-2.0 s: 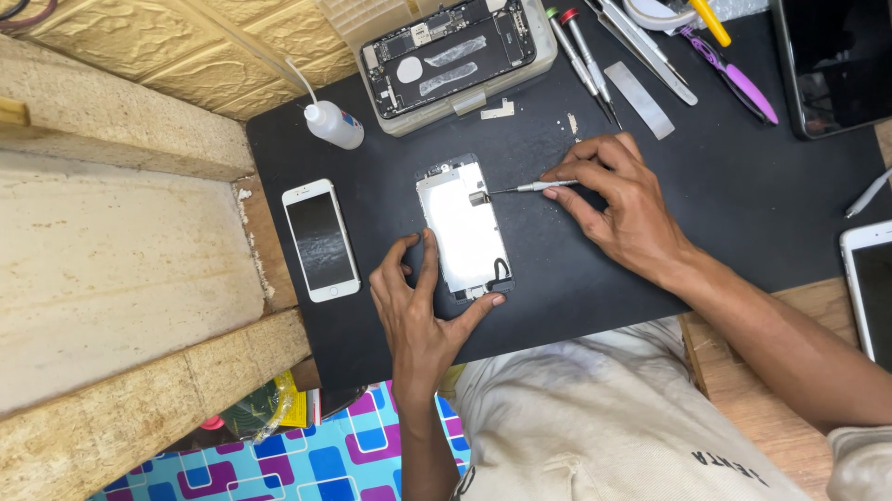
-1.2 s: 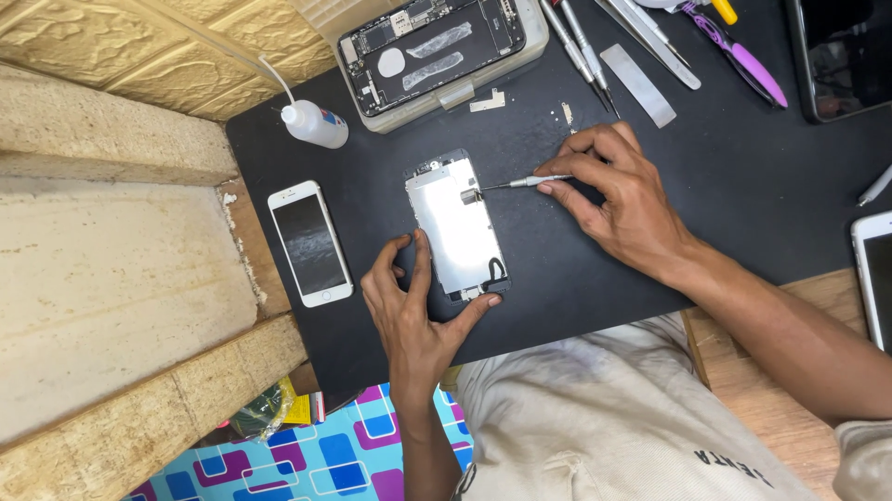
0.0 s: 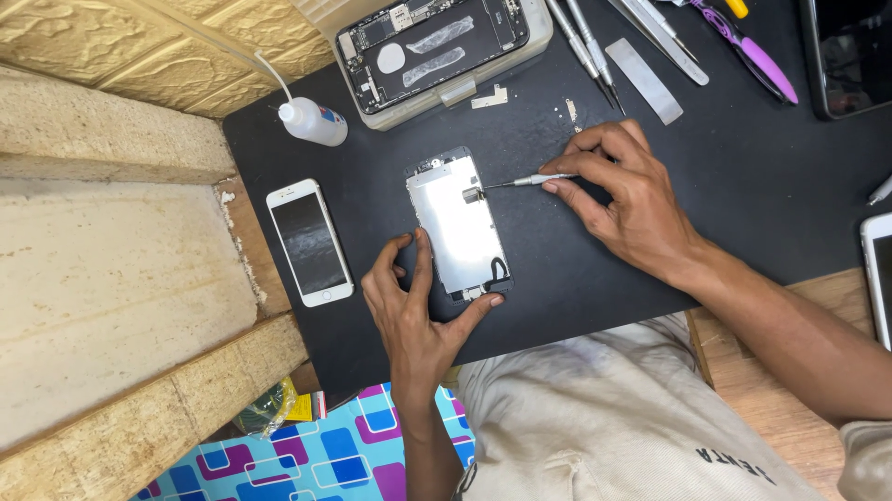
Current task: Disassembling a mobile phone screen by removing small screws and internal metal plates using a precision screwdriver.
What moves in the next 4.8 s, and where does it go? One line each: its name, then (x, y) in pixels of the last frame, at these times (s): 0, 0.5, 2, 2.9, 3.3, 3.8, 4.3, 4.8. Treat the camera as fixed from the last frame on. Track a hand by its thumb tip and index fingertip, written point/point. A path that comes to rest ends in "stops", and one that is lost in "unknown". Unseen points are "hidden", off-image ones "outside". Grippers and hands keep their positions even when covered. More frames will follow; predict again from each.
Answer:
silver precision screwdriver with green cap: (535, 180) (535, 181) (536, 180) (539, 178) (536, 179) (540, 176) (569, 141) (572, 157)
right hand: (546, 179)/(546, 172) (544, 180)/(545, 174) (546, 182)/(546, 172) (550, 179)/(549, 168) (548, 179)/(546, 173) (550, 178)/(549, 169) (586, 145)/(573, 134) (596, 174)/(574, 156)

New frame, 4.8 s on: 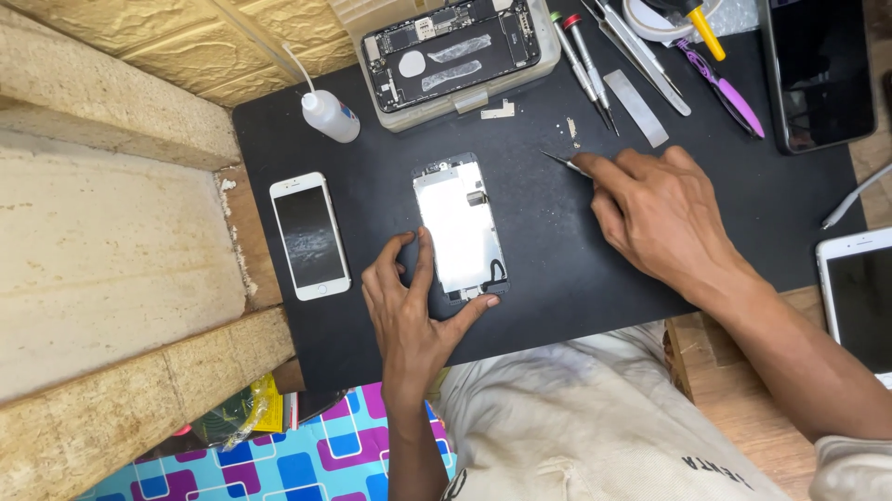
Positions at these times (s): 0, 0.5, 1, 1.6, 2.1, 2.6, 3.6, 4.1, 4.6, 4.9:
silver precision screwdriver with green cap: (576, 167) (573, 182) (570, 198) (558, 213) (564, 216) (563, 225) (551, 245) (550, 241) (555, 251) (555, 248)
left hand: (502, 301)/(432, 234) (502, 306)/(431, 237) (503, 297)/(434, 230) (512, 290)/(441, 234) (493, 291)/(438, 240) (490, 292)/(444, 249) (503, 283)/(444, 243) (495, 290)/(440, 240) (494, 283)/(439, 235) (494, 280)/(436, 234)
right hand: (597, 183)/(576, 167) (593, 201)/(560, 168) (581, 214)/(570, 198) (567, 223)/(557, 209) (576, 225)/(567, 210) (575, 225)/(565, 219) (557, 245)/(549, 240) (555, 244)/(545, 236) (571, 252)/(558, 250) (571, 248)/(558, 247)

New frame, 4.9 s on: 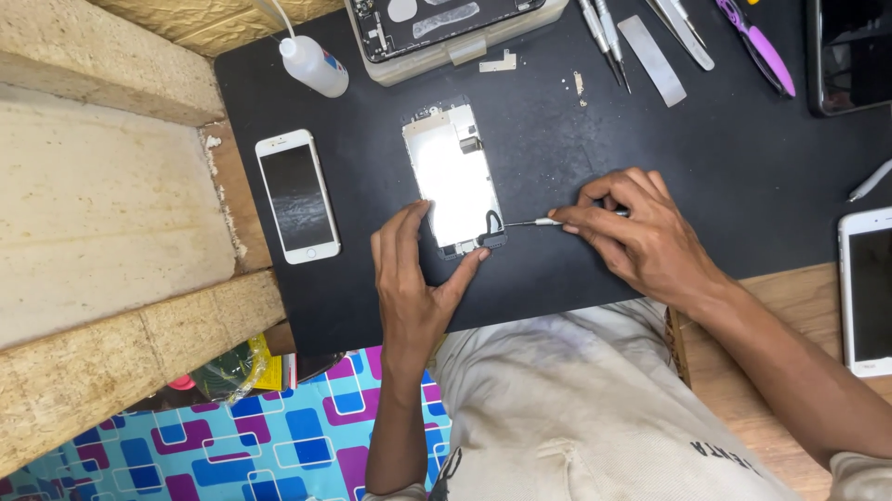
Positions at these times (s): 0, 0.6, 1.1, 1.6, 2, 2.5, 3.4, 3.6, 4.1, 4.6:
silver precision screwdriver with green cap: (553, 221) (554, 223) (553, 221) (554, 225) (554, 224) (555, 224) (558, 224) (566, 213) (578, 127) (611, 140)
right hand: (571, 222)/(557, 220) (568, 226)/(555, 221) (570, 221)/(558, 220) (562, 226)/(558, 221) (559, 220)/(554, 213) (559, 220)/(551, 215) (562, 221)/(558, 211) (572, 213)/(567, 204) (630, 154)/(576, 114) (601, 155)/(557, 107)

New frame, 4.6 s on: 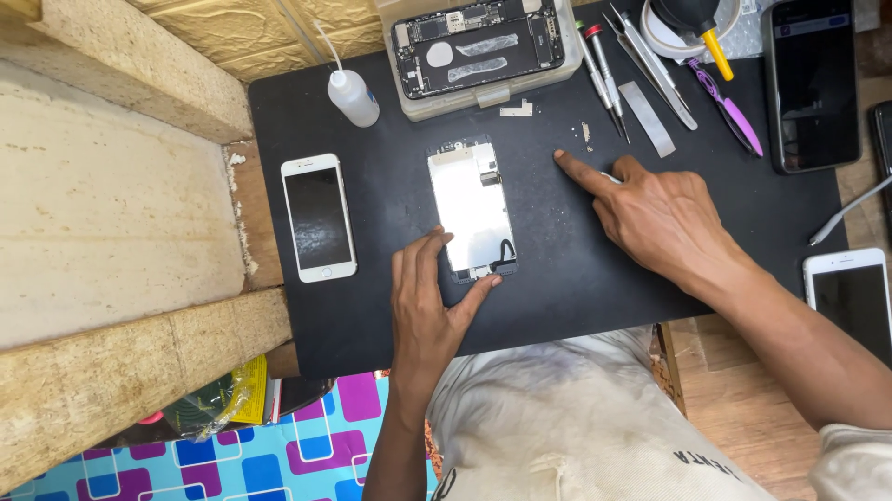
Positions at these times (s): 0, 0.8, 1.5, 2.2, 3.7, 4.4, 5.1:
phone screen assembly with silver backplate: (472, 210) (464, 213) (462, 252) (478, 268) (477, 224) stops
silver precision screwdriver with green cap: (612, 178) (492, 140) (559, 204) (589, 281) (569, 258) (564, 266) (564, 268)
left hand: (499, 279)/(448, 236) (494, 281)/(446, 237) (406, 312)/(368, 286) (428, 269)/(392, 237) (497, 296)/(437, 253) stops
right hand: (603, 191)/(565, 148) (491, 146)/(474, 140) (557, 220)/(541, 200) (576, 292)/(551, 285) (579, 258)/(574, 255) (577, 264)/(569, 263) (571, 271)/(566, 262)

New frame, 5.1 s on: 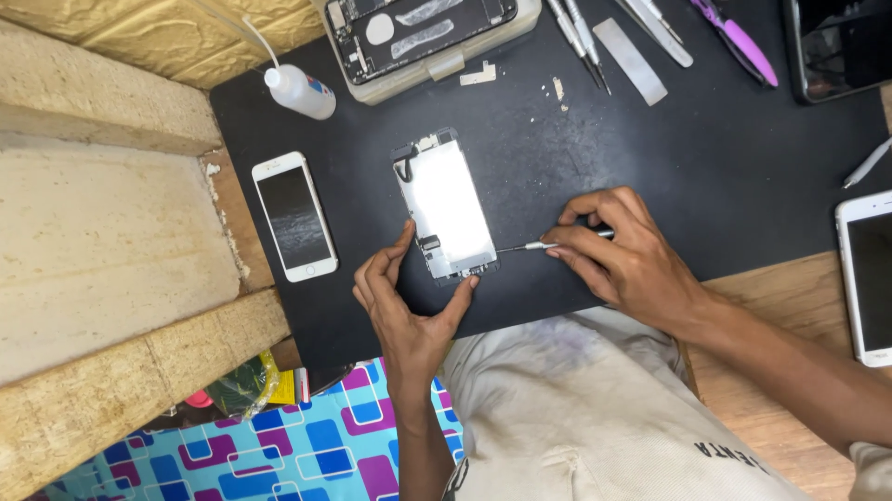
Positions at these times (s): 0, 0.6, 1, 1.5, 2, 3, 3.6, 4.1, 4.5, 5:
silver precision screwdriver with green cap: (545, 244) (546, 244) (546, 247) (548, 247) (553, 245) (548, 257) (542, 153) (548, 181) (553, 202) (538, 214)
right hand: (553, 247)/(547, 238) (549, 248)/(546, 237) (551, 249)/(548, 240) (552, 248)/(549, 239) (571, 254)/(554, 243) (555, 267)/(543, 253) (556, 158)/(535, 142) (574, 176)/(524, 147) (563, 217)/(555, 202) (552, 225)/(538, 211)

